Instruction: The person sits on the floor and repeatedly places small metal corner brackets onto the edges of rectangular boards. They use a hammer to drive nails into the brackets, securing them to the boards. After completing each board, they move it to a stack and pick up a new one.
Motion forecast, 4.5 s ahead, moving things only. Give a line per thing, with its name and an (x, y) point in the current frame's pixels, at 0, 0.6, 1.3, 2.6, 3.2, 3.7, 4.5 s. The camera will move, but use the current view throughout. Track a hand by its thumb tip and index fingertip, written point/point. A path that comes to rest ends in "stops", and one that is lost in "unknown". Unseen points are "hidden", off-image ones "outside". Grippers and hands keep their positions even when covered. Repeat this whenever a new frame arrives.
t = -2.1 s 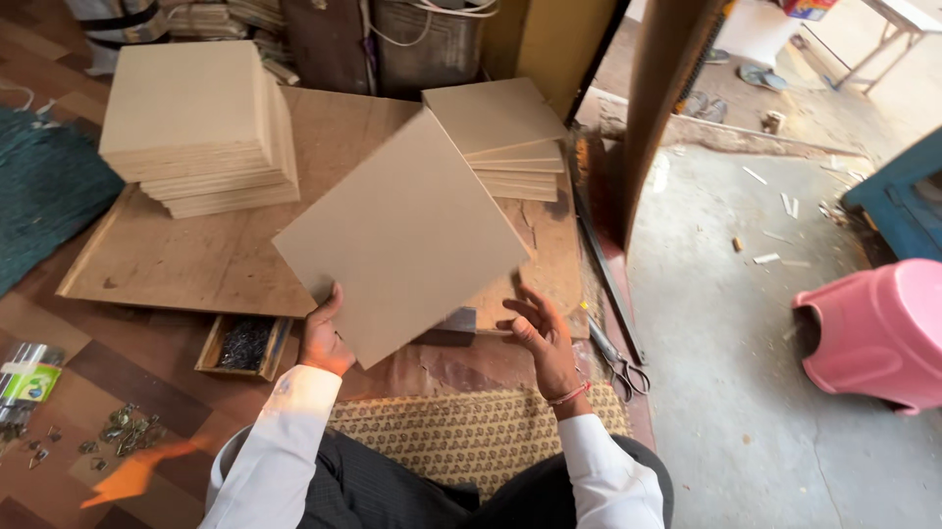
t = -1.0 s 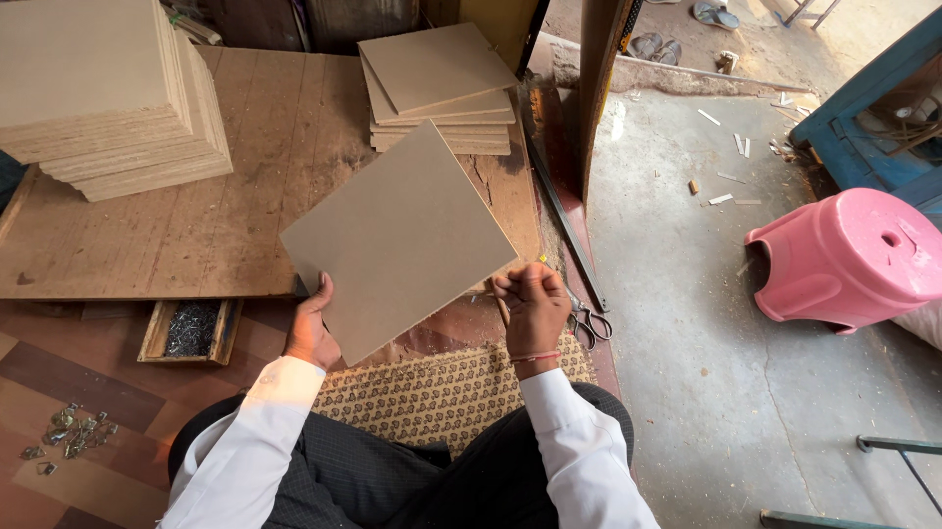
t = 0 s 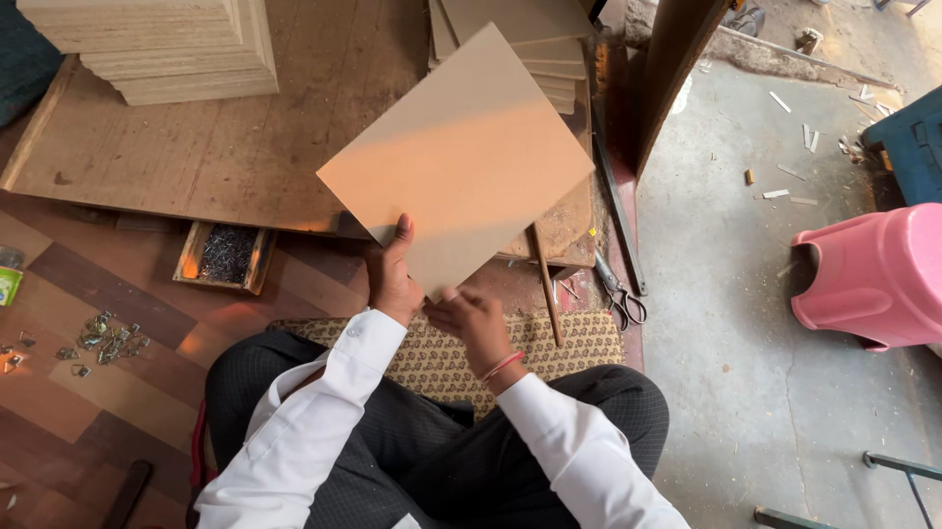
rectangular tan board: (455, 165) (484, 193) (535, 187) (419, 166) stops
left hand: (405, 217)/(399, 203) (389, 208)/(419, 210) (451, 271)/(442, 266) (353, 229)/(358, 210) (357, 227)/(360, 220) (320, 250)/(310, 243) (138, 313)/(135, 312)
right hand: (450, 288)/(436, 292) (595, 234)/(585, 230) (631, 237)/(610, 220) (483, 245)/(483, 236) (481, 249)/(482, 239) (464, 257)/(468, 248) (412, 362)/(417, 366)

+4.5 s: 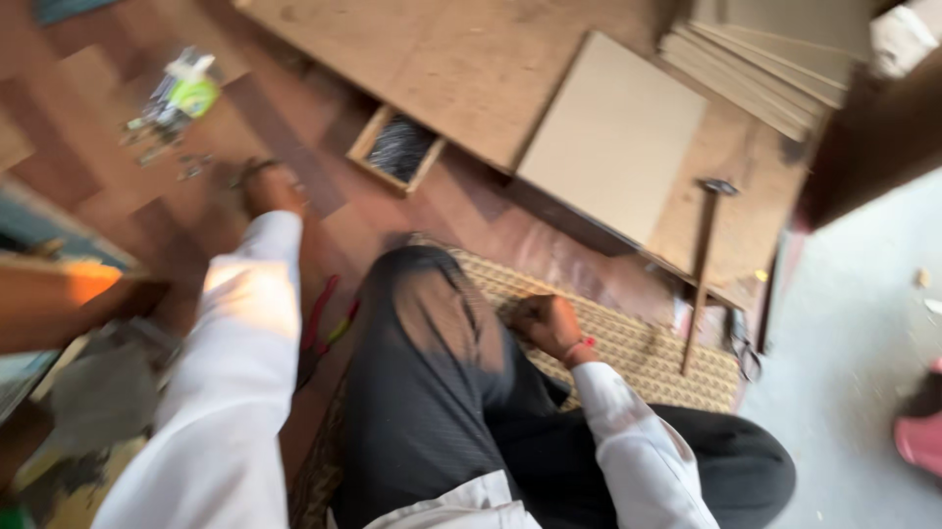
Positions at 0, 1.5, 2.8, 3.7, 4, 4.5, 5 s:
left hand: (293, 169)/(292, 167) (537, 174)/(513, 144) (566, 210)/(584, 189) (595, 205)/(592, 206) stops
right hand: (511, 319)/(514, 324) (605, 240)/(611, 240) (589, 236)/(581, 236) (594, 224)/(584, 225) stops

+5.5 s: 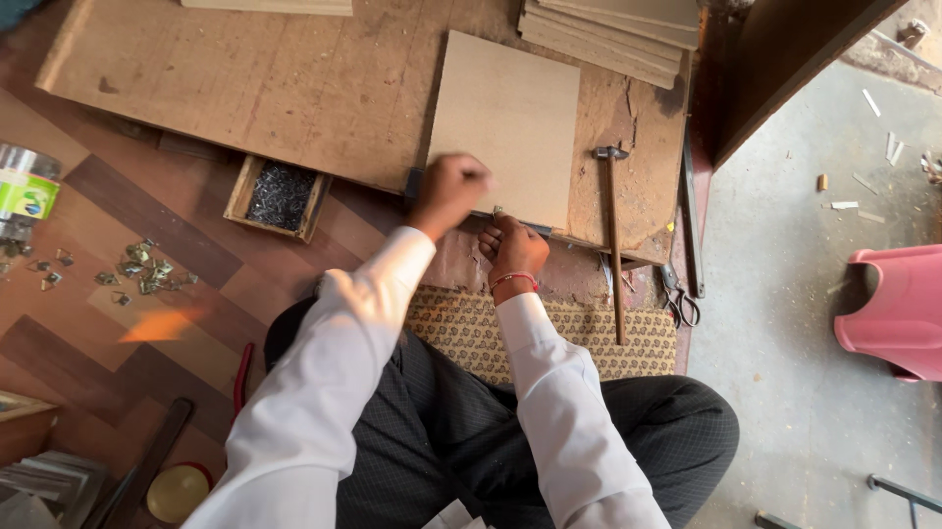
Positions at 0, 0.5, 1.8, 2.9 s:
left hand: (492, 180)/(490, 177) (280, 207)/(284, 196) (284, 210)/(287, 199) (492, 200)/(493, 198)

